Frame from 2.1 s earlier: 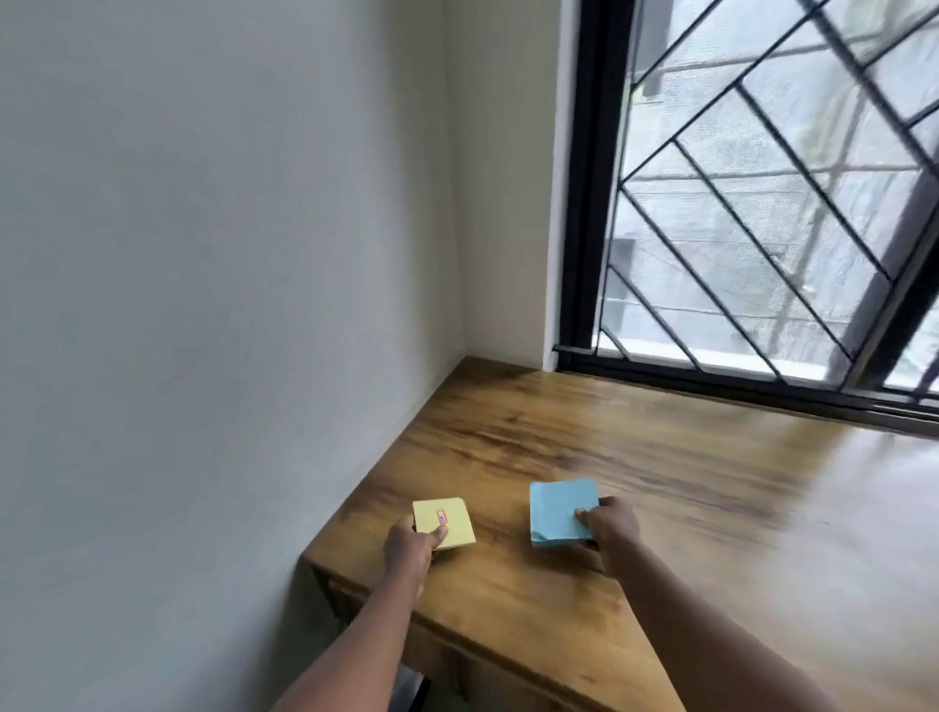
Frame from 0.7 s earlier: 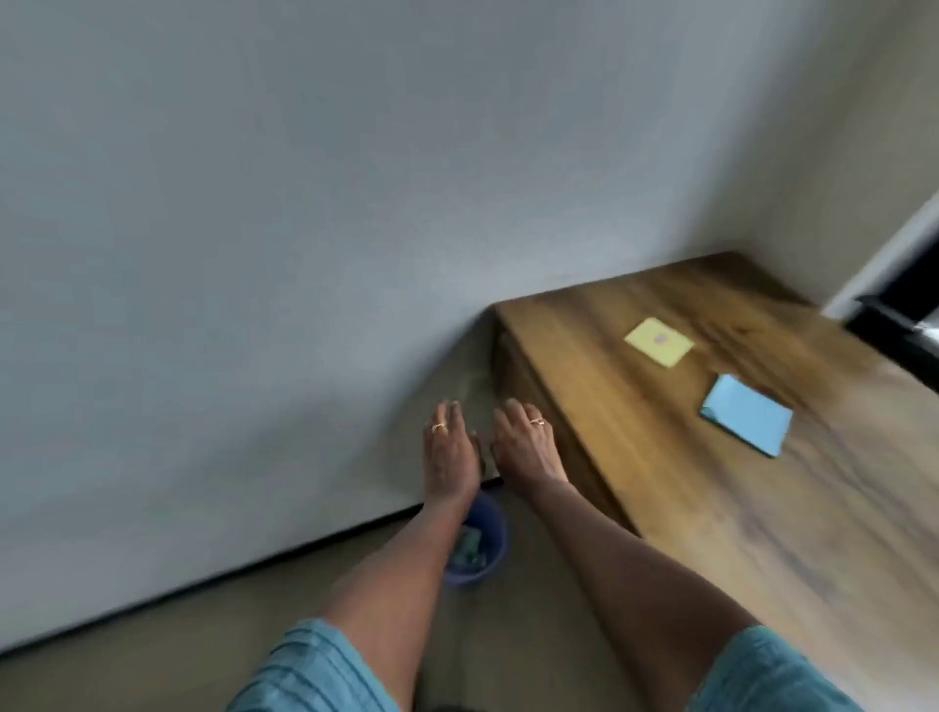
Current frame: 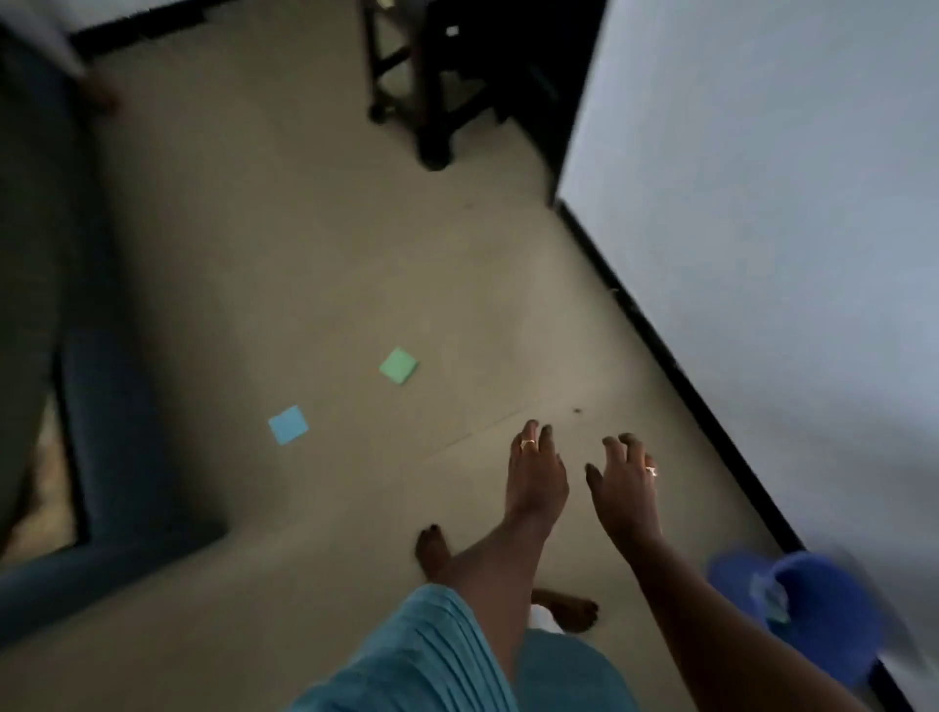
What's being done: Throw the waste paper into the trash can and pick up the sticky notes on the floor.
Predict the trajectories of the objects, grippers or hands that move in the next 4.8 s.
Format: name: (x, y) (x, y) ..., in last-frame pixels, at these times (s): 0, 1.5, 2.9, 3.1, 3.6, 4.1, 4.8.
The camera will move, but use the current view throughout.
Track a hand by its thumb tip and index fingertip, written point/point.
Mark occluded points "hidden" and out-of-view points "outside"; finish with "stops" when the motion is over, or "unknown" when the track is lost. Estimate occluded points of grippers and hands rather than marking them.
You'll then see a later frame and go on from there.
flat blue sticky note pad: (288, 424) (283, 418) (415, 341) (499, 330) (795, 374) outside outside
green sticky note pad: (398, 366) (381, 362) (467, 345) (550, 357) (839, 466) outside outside
left hand: (551, 450)/(544, 417) (295, 422)/(266, 438) (408, 355)/(402, 350) (485, 339)/(480, 332) (761, 367)/(755, 356) outside outside
right hand: (592, 469)/(607, 444) (388, 379)/(403, 357) (484, 359)/(492, 351) (562, 381)/(582, 367) (842, 499)/(870, 503) outside unknown

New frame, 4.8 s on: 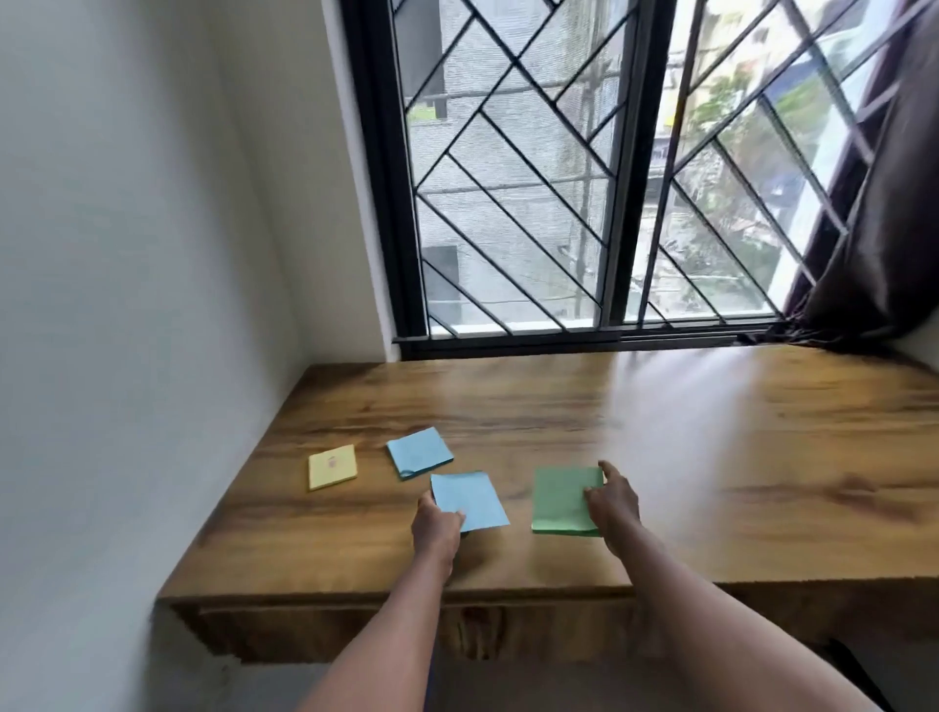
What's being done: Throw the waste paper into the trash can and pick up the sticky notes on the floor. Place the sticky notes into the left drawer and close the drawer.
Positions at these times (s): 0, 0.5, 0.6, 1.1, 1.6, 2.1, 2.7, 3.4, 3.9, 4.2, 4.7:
flat blue sticky note pad: (469, 501) (503, 472) stops
green sticky note pad: (566, 501) (567, 473) (565, 477) (573, 502) stops
wooden drawer: (469, 631) (469, 631) (469, 631) (469, 631) (469, 633) (469, 658) outside outside outside outside outside
left hand: (461, 514)/(435, 495) (484, 478)/(463, 456) (478, 486)/(459, 468) (386, 639)/(369, 619) (390, 652)/(439, 699) (401, 673)/(426, 657) outside outside outside outside outside
right hand: (597, 491)/(603, 461) (596, 464)/(598, 442) (593, 471)/(595, 445) (556, 596)/(593, 565) (535, 636)/(530, 611) (576, 670)/(541, 641) outside/(573, 707) outside outside outside outside

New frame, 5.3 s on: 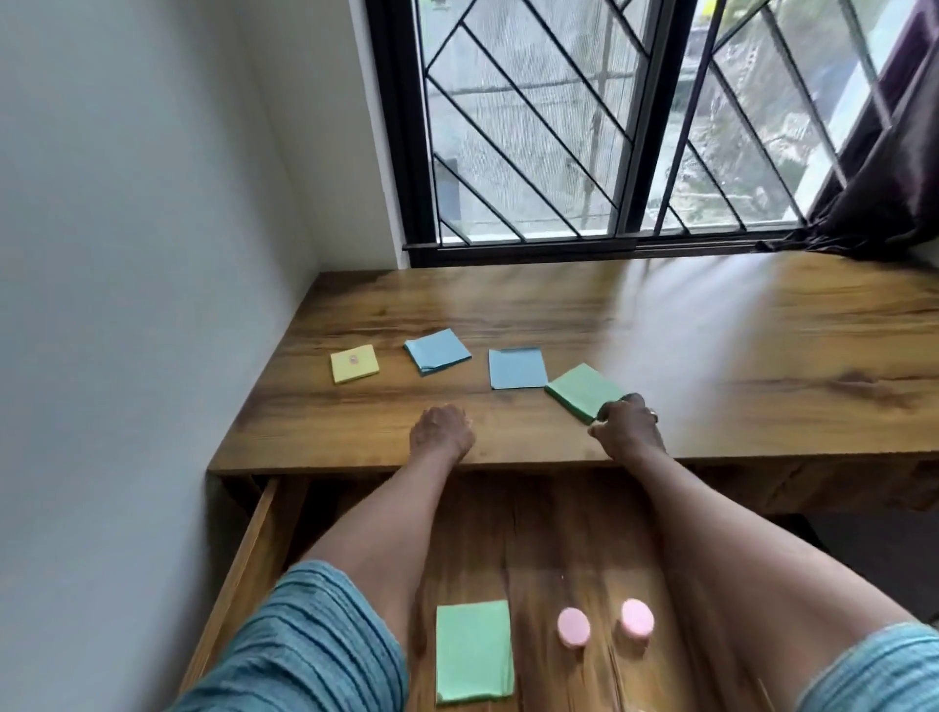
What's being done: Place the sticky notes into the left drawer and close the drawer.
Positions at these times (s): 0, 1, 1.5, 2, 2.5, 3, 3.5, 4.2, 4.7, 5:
flat blue sticky note pad: (518, 368) (520, 368) (493, 394) (363, 597) (352, 643) (353, 626) stops
green sticky note pad: (585, 391) (580, 396) (569, 411) (443, 528) (409, 569) (351, 530) stops
left hand: (466, 419)/(458, 419) (517, 384)/(485, 351) (476, 396)/(455, 374) (337, 606)/(319, 571) (325, 651)/(310, 612) (314, 557)/(307, 546) (310, 563)/(308, 535) (340, 379)/(312, 381) (378, 362)/(337, 356) (366, 370)/(332, 366)
right hand: (596, 427)/(602, 419) (574, 416)/(623, 393) (592, 417)/(590, 407) (468, 545)/(470, 524) (428, 590)/(431, 577) (360, 544)/(372, 530) (382, 543)/(389, 539) (431, 358)/(452, 354) (413, 363)/(470, 350) (455, 351)/(473, 346)

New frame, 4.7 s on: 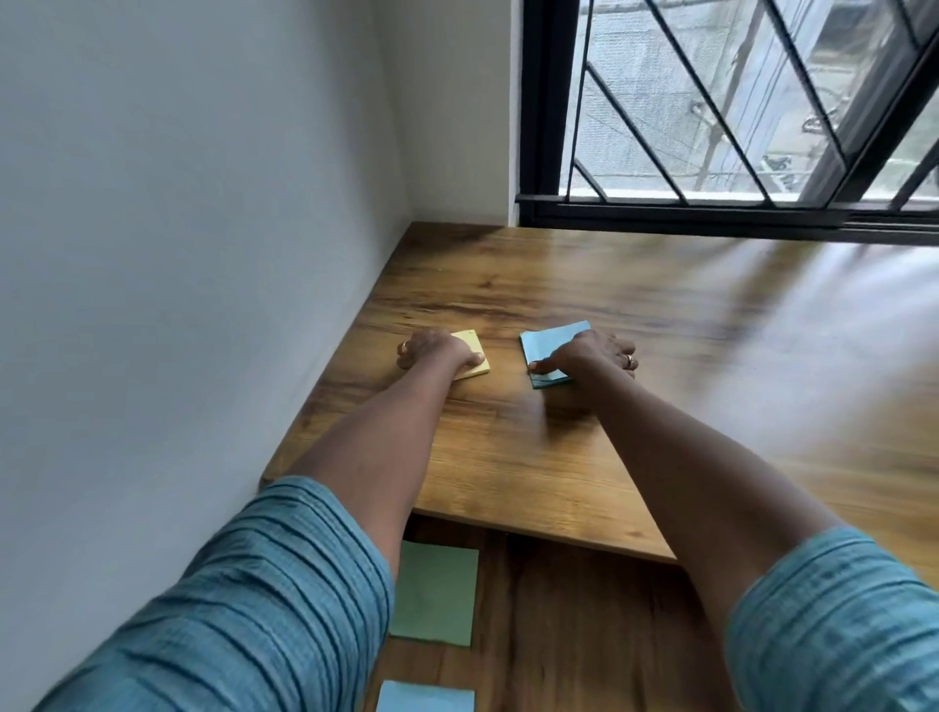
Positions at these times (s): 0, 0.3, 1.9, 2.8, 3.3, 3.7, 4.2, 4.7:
yellow sticky note pad: (465, 352) (459, 361) (603, 639) outside outside outside outside hidden
blue sticky note pad with curled corner: (558, 351) (568, 356) (736, 659) outside outside outside outside hidden
wooden drawer: (550, 646) (550, 646) (550, 646) (550, 646) outside outside outside (592, 678)
left hand: (482, 356)/(428, 339) (467, 367)/(422, 353) (551, 609)/(539, 601) outside outside outside outside outside
right hand: (529, 364)/(606, 353) (591, 357)/(614, 351) (759, 681)/(772, 681) outside outside outside outside outside

